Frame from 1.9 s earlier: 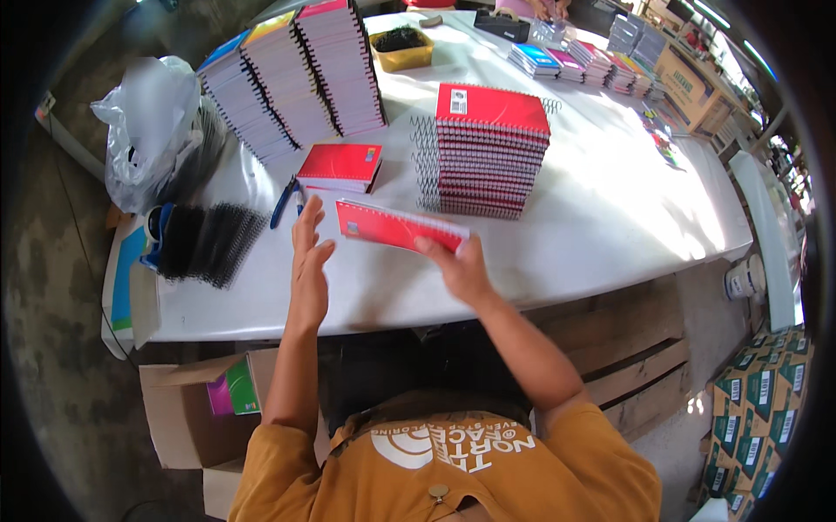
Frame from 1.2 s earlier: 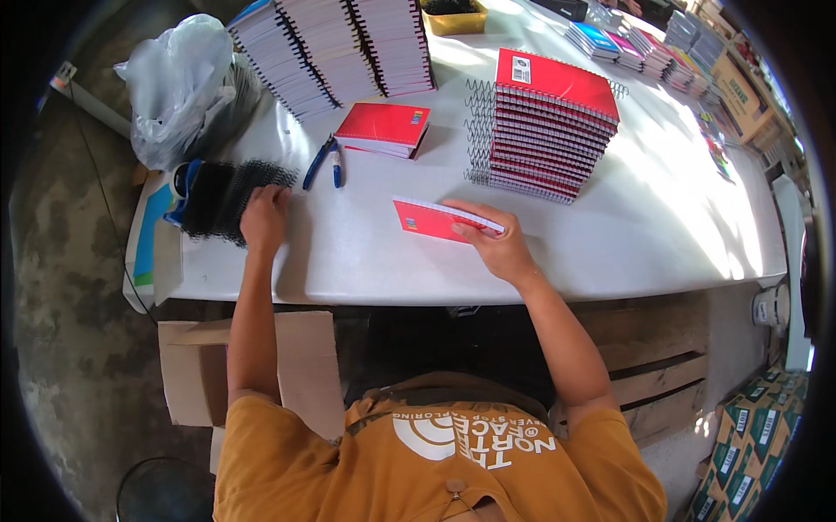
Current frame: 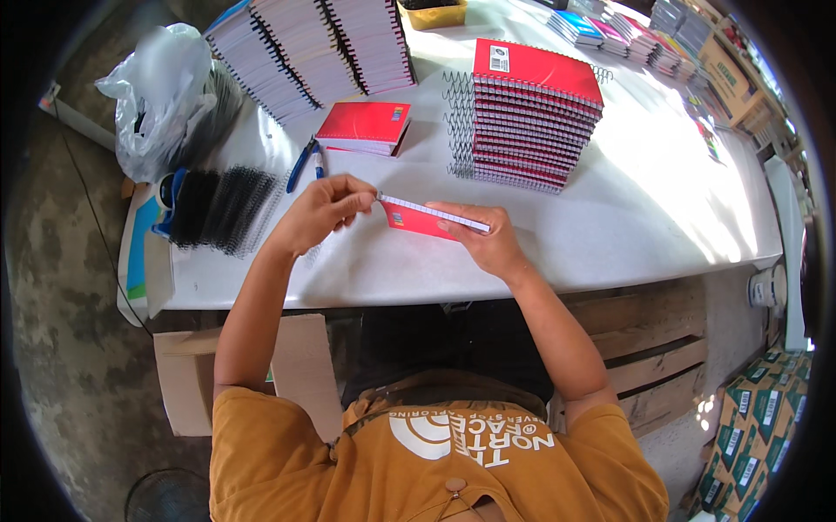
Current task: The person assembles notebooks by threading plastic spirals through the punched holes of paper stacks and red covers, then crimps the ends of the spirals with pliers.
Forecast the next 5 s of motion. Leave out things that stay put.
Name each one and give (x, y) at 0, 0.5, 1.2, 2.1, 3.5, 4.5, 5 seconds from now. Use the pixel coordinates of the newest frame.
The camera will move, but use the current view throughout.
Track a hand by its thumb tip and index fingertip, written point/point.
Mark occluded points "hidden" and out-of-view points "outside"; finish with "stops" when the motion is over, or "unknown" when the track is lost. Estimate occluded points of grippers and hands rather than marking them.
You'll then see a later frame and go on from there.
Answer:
red notebook: (428, 219) (425, 223) (406, 262) (393, 257) (403, 226) (393, 261) (382, 259)
black plastic spiral: (353, 202) (353, 204) (348, 232) (362, 240) hidden (362, 255) (359, 266)
left hand: (363, 185)/(365, 203) (378, 202)/(377, 185) (414, 310)/(370, 237) (440, 336)/(408, 252) (412, 208)/(369, 157) (396, 124)/(371, 89) (365, 102)/(358, 66)
right hand: (441, 226)/(431, 207) (439, 228)/(429, 209) (429, 270)/(405, 247) (406, 279)/(403, 227) (399, 233)/(387, 220) (402, 266)/(388, 254) (402, 274)/(381, 257)

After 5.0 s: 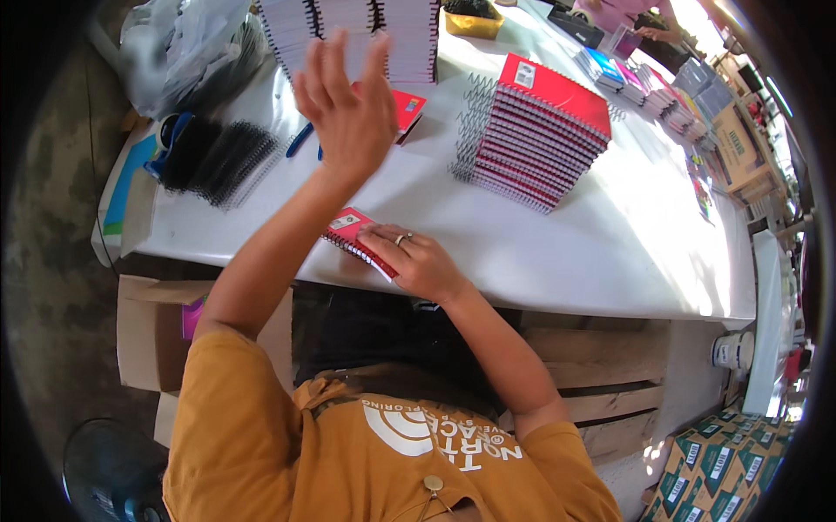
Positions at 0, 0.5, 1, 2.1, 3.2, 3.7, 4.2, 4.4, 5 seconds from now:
red notebook: (363, 239) (385, 216) (388, 222) (393, 232) (380, 224) (381, 219) (379, 217) (384, 218) (393, 220)
black plastic spiral: (340, 241) (349, 192) (340, 185) (347, 199) stops
left hand: (384, 83)/(389, 46) (407, 123)/(397, 129) (424, 219)/(392, 164) (392, 234)/(400, 204) (398, 252)/(407, 213) (387, 223)/(390, 206) (387, 219)/(393, 200) (401, 221)/(409, 199) (400, 218)/(406, 197)
right hand: (380, 258)/(364, 236) (395, 221)/(390, 210) (394, 224)/(384, 210) (384, 239)/(380, 222) (393, 237)/(386, 214) (395, 227)/(384, 214) stops

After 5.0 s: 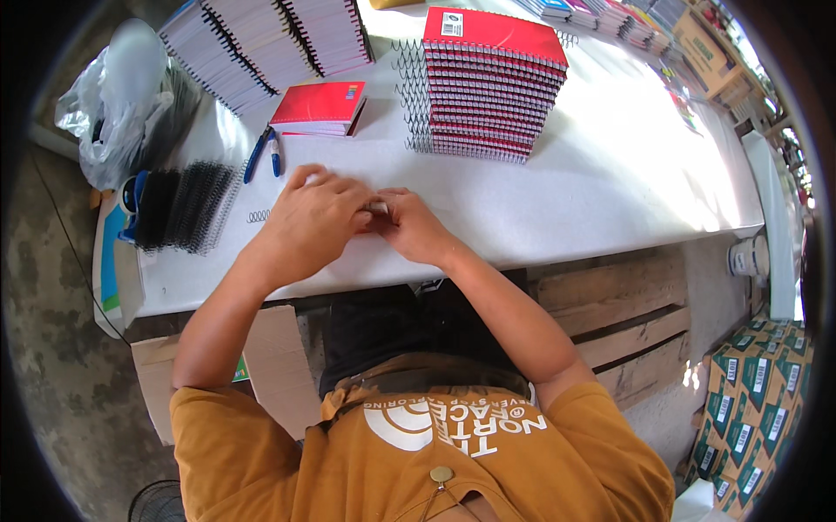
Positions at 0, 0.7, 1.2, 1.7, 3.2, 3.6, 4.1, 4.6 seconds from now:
red notebook: (366, 215) (364, 212) (366, 216) (480, 19) (499, 29) stops
red notebook: (317, 103) (317, 103) (317, 103) (317, 103) (364, 161) (377, 188) stops
black plastic spiral: (316, 211) (321, 212) (321, 211) outside (498, 6) stops
black plastic spiral: hidden hidden hidden hidden hidden (224, 183) (263, 192) (287, 214)
left hand: (368, 213)/(368, 191) (379, 217)/(378, 199) (377, 221)/(376, 208) (381, 47)/outside (332, 172)/(343, 157) (230, 189)/(221, 188) (263, 188)/(270, 183) (308, 174)/(307, 192)
right hand: (365, 222)/(355, 218) (369, 225)/(362, 220) (366, 225)/(360, 214) (562, 58)/(550, 22) (365, 235)/(355, 186) (393, 193)/(383, 177) (398, 192)/(385, 171) (398, 196)/(383, 178)

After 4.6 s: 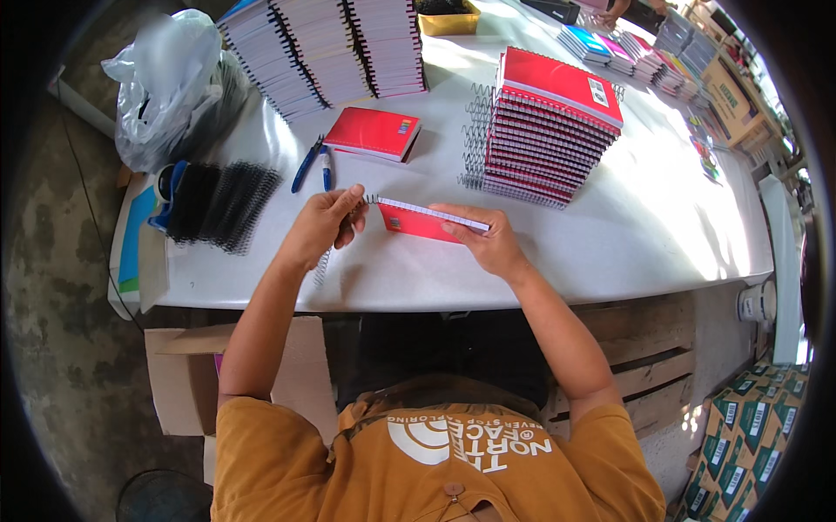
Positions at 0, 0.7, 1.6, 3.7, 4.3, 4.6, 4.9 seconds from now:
red notebook: (430, 222) (403, 238) (379, 289) (478, 208) (562, 84) (560, 84) (555, 83)
black plastic spiral: (337, 230) hidden hidden (481, 205) (553, 106) stops
left hand: (362, 194)/(358, 211) (370, 241)/(337, 188) (378, 290)/(344, 252) (505, 223)/(500, 199) (497, 60)/(478, 66) (485, 57)/(478, 71) (418, 82)/(417, 61)
right hand: (446, 227)/(434, 208) (412, 252)/(390, 228) (392, 295)/(374, 272) (479, 227)/(492, 167) (612, 98)/(619, 87) (597, 92)/(617, 87) (620, 117)/(649, 112)

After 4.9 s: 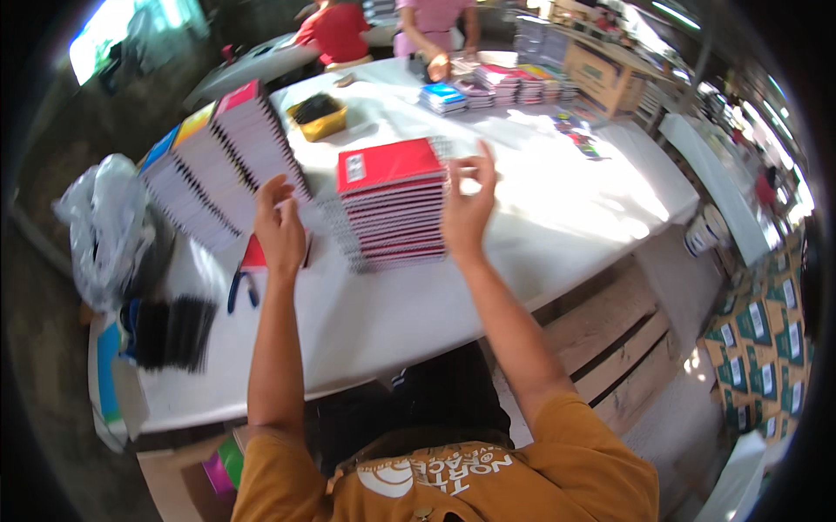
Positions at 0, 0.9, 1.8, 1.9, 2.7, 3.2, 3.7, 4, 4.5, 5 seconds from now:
red notebook: (259, 253) (274, 281) (299, 314) (290, 317) (301, 323) (318, 319) (319, 320) (317, 325) (309, 358) (316, 375)
black plastic spiral: hidden hidden hidden hidden hidden (264, 332) (253, 324) (261, 328) (241, 346) (252, 372)
left hand: (290, 202)/(286, 184) (296, 312)/(285, 275) (288, 327)/(282, 315) (264, 324)/(260, 312) (182, 316)/(179, 313) (262, 328)/(267, 340) (259, 321)/(261, 325) (279, 332)/(262, 299) (325, 385)/(254, 351) (312, 380)/(240, 343)
right hand: (448, 166)/(476, 145) (307, 289)/(316, 261) (317, 318)/(318, 301) (316, 325)/(311, 309) (316, 330)/(299, 314) (326, 319)/(311, 308) (330, 323)/(313, 311) (330, 325)/(313, 313) (329, 360)/(309, 345) (334, 372)/(306, 358)

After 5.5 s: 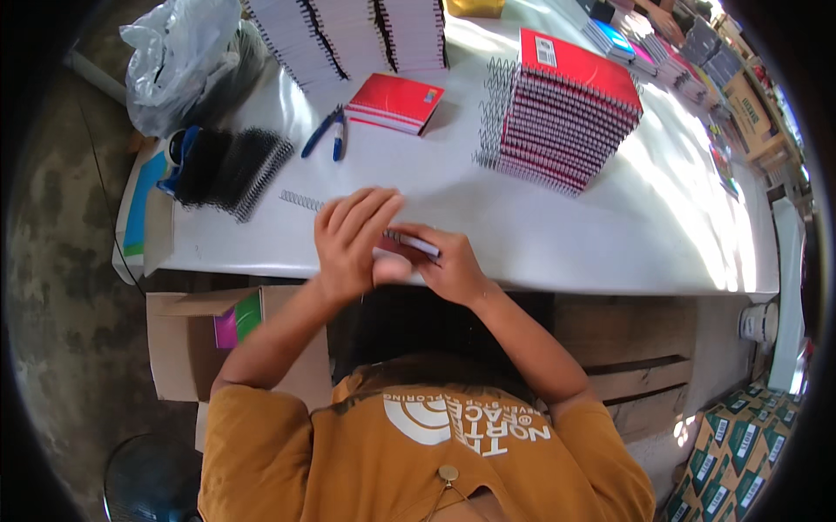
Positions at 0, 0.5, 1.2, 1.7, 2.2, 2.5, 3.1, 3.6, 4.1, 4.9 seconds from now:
red notebook: (580, 69) (580, 69) (580, 69) (580, 69) (580, 69) (580, 69) (580, 69) (557, 81) (545, 88) outside
red notebook: (398, 244) (408, 255) (414, 235) (403, 227) (428, 219) (601, 15) (577, 73) (562, 75) stops
black plastic spiral: (572, 85) (572, 85) (572, 85) (572, 85) (572, 85) hidden hidden hidden hidden outside
black plastic spiral: (340, 217) (360, 225) (375, 214) (383, 208) (427, 195) outside (578, 93) stops
left hand: (415, 280)/(394, 229) (437, 290)/(380, 201) (425, 234)/(431, 216) (433, 236)/(443, 222) (442, 213)/(445, 166) (595, 26)/outside (536, 43)/(512, 42) (468, 58)/(475, 58) (475, 95)/(471, 94) outside
right hand: (410, 252)/(394, 225) (406, 264)/(389, 228) (404, 238)/(400, 218) (403, 238)/(401, 223) (460, 214)/(465, 187) (689, 76)/(679, 53) (631, 84)/(625, 84) (621, 99)/(618, 95) (554, 115)/(558, 104) (679, 85)/(693, 66)

